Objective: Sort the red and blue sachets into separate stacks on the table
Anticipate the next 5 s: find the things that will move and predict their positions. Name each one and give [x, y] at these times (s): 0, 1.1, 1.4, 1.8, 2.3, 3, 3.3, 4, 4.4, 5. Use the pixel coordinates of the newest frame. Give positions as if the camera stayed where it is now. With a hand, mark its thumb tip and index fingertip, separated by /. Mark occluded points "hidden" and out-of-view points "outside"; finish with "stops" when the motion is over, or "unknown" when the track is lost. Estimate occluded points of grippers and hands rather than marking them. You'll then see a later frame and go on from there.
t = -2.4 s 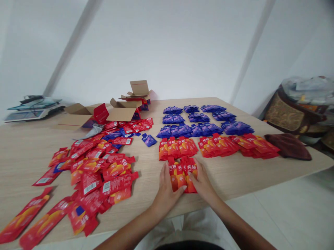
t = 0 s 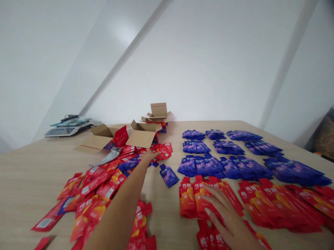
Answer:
red sachet: [161, 151] [171, 172] [194, 201] [202, 211] [189, 221] [196, 230] [184, 214] outside outside outside
small bunch of red sachets: [162, 150] [175, 173] [201, 203] [216, 213] [258, 232] outside outside outside outside outside
left hand: [159, 153]/[150, 151] [174, 165]/[174, 155] [201, 180]/[200, 173] [212, 197]/[209, 182] [196, 205]/[204, 208] [195, 228]/[189, 214] [181, 224]/[180, 219] outside [225, 233]/[213, 207] [187, 234]/[192, 233]
right hand: [210, 213]/[201, 198] [206, 189]/[194, 172] [214, 188]/[204, 181] [230, 206]/[220, 199] [254, 226]/[243, 223] outside outside outside outside [248, 238]/[240, 235]

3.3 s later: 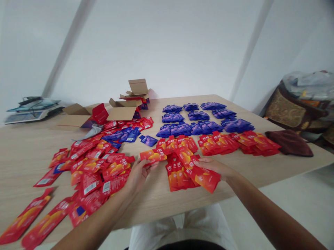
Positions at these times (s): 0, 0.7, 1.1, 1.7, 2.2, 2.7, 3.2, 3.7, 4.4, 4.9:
red sachet: [153, 156] [163, 176] [162, 185] [162, 185] hidden hidden hidden hidden hidden hidden
small bunch of red sachets: [198, 172] [195, 173] [192, 174] [191, 171] [177, 172] [178, 173] hidden hidden hidden hidden
left hand: [151, 161]/[150, 158] [171, 184]/[175, 193] [175, 157]/[172, 148] [155, 165]/[159, 165] [161, 181]/[161, 180] [174, 190]/[170, 166] [177, 192]/[173, 166] [176, 191]/[173, 166] [178, 193]/[177, 168] [179, 197]/[179, 170]
right hand: [195, 164]/[191, 167] [191, 165]/[188, 170] [186, 167]/[184, 171] [189, 158]/[187, 160] [181, 161]/[184, 169] [205, 167]/[206, 160] [204, 169]/[205, 159] [209, 161]/[207, 155] [190, 170]/[189, 160] [194, 174]/[191, 163]

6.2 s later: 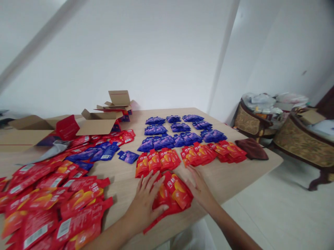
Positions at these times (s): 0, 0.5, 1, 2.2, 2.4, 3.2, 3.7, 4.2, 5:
stack of red sachets: [171, 194] [173, 196] [173, 196] [163, 196] [162, 199] [169, 195] [176, 193] [168, 182] [167, 182]
left hand: [164, 204]/[165, 178] [191, 170]/[191, 156] [195, 163]/[194, 151] [150, 217]/[145, 188] [138, 203]/[132, 191] [168, 190]/[170, 184] [177, 196]/[179, 188] [171, 194]/[166, 174] [168, 187]/[166, 173]
right hand: [188, 178]/[188, 166] [206, 154]/[208, 149] [222, 157]/[225, 147] [178, 192]/[181, 174] [179, 192]/[184, 174] [181, 195]/[177, 183] [186, 191]/[182, 177] [181, 187]/[182, 163] [173, 181]/[174, 163]

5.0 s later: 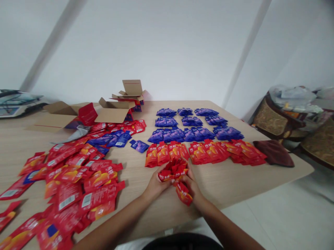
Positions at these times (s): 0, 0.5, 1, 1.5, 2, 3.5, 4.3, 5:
stack of red sachets: [175, 175] [175, 177] [175, 175] [173, 176] [172, 174] [200, 172] [192, 175] [193, 176]
left hand: [176, 181]/[174, 167] [173, 179]/[170, 164] [172, 181]/[175, 165] [166, 177]/[168, 169] [169, 179]/[168, 162] [198, 169]/[200, 166] [188, 173]/[189, 169] [189, 175]/[190, 170]
right hand: [181, 176]/[183, 158] [187, 192]/[185, 164] [180, 188]/[187, 160] [177, 183]/[181, 165] [174, 186]/[177, 164] [205, 170]/[206, 151] unknown

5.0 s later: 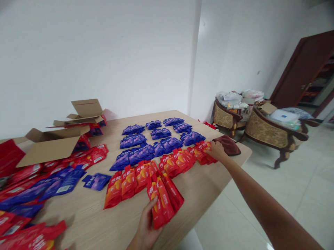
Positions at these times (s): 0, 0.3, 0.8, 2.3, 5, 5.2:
stack of red sachets: [164, 199] [165, 200] [163, 200] [170, 186] [228, 144] [227, 143]
dark brown cloth: [229, 145] [229, 144] [225, 141] [111, 128] stops
left hand: [160, 200]/[162, 193] [160, 200]/[162, 193] [160, 199]/[162, 194] [171, 181]/[167, 174] unknown
right hand: [206, 150]/[212, 142] [214, 145]/[217, 142] [228, 142]/[230, 138] unknown

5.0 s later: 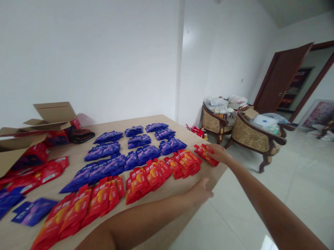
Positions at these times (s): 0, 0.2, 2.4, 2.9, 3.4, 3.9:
right hand: [207, 153]/[206, 145] [207, 163]/[205, 148] unknown

